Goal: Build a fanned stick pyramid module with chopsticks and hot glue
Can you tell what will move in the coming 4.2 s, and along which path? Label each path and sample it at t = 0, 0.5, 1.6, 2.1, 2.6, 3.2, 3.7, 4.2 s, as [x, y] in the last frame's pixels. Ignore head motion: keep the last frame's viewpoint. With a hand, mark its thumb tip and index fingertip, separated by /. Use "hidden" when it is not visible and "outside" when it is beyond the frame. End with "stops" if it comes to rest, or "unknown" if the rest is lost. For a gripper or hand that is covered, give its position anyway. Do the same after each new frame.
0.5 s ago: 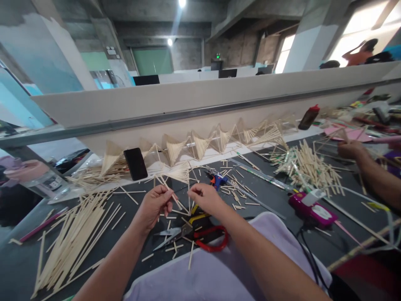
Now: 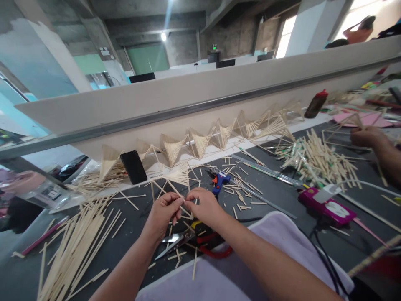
single wooden chopstick: [179, 196] [181, 188] [183, 184] [182, 184] [181, 184] [173, 181] stops
left hand: [182, 198]/[181, 201] [172, 194]/[179, 190] [174, 180]/[173, 183] [171, 181]/[170, 184] [170, 182]/[170, 185] [157, 172]/[157, 172] [158, 171]/[157, 172] [162, 177]/[162, 177]
right hand: [185, 201]/[187, 204] [187, 193]/[188, 195] [193, 191]/[189, 190] [189, 192]/[188, 191] [186, 187]/[186, 191] stops

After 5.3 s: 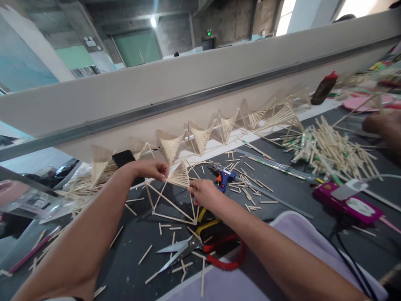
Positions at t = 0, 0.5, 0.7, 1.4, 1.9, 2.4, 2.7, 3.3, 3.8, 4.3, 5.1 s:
left hand: [166, 183]/[167, 180] [176, 184]/[171, 180] [176, 184]/[171, 181] [146, 207]/[140, 203] [171, 191]/[172, 191] [170, 187]/[171, 191] [172, 187]/[171, 191] [171, 188]/[172, 191] [172, 189]/[172, 193] [173, 189]/[173, 192] [174, 189]/[176, 192]
right hand: [188, 189]/[188, 196] [188, 190]/[187, 194] [188, 190]/[186, 194] [188, 190]/[191, 198] [184, 195]/[187, 202] [184, 197]/[186, 203] [199, 170]/[197, 163] [190, 187]/[187, 188] [185, 191]/[185, 195] [184, 197]/[185, 193] [188, 199]/[185, 181]

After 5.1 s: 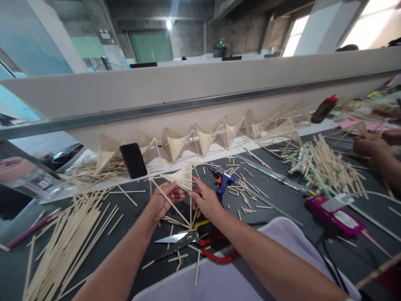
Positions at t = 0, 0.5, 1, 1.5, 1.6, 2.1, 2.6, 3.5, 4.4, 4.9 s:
fanned stick pyramid module: [180, 189] [180, 190] [180, 188] [180, 184] [180, 182] [174, 180] [175, 180] [177, 183] stops
left hand: [178, 184]/[180, 187] [178, 185]/[180, 188] [180, 196]/[183, 190] [155, 176]/[157, 179] [156, 176]/[161, 181] [147, 179]/[157, 185] [153, 175]/[160, 183] [158, 179]/[161, 182] stops
right hand: [191, 195]/[189, 178] [191, 198]/[184, 188] [191, 190]/[190, 197] [193, 189]/[193, 196] [193, 190]/[193, 195] [195, 193]/[194, 200] [192, 188]/[189, 189] [191, 178]/[192, 190] [193, 178]/[193, 187] [195, 179]/[193, 185]

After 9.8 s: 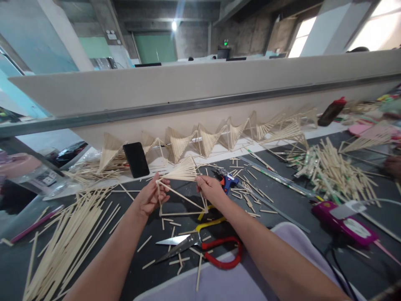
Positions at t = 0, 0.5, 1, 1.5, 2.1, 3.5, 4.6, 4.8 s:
blue hot glue gun: [228, 181] [228, 181] [228, 181] [228, 181] [228, 181] [228, 181] [243, 140] [240, 142]
fanned stick pyramid module: [182, 181] [180, 173] [180, 176] [179, 182] stops
left hand: [160, 175]/[168, 182] [156, 172]/[168, 183] [157, 172]/[168, 181] [150, 171]/[149, 166] [188, 191]/[185, 184] [191, 177]/[194, 178] stops
right hand: [197, 177]/[198, 190] [203, 181]/[199, 186] [199, 178]/[198, 190] [193, 177]/[193, 188] [193, 179]/[192, 187] [232, 164]/[227, 162] [237, 153]/[247, 146] [233, 155]/[239, 146]

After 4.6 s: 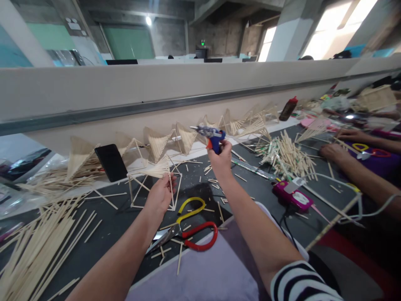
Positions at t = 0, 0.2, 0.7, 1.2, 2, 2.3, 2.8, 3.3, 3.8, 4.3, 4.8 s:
blue hot glue gun: [213, 136] [210, 138] [204, 139] [194, 164] [186, 170] [186, 170] [186, 173] [185, 174] [185, 174] [184, 176] [187, 172]
right hand: [209, 148]/[218, 142] [206, 150]/[211, 141] [202, 150]/[204, 143] [191, 174]/[194, 173] [184, 181]/[185, 175] [183, 181]/[185, 174] [184, 182]/[185, 176] [181, 184]/[184, 179] [182, 183]/[184, 178] [181, 185]/[185, 182] [184, 182]/[186, 177]

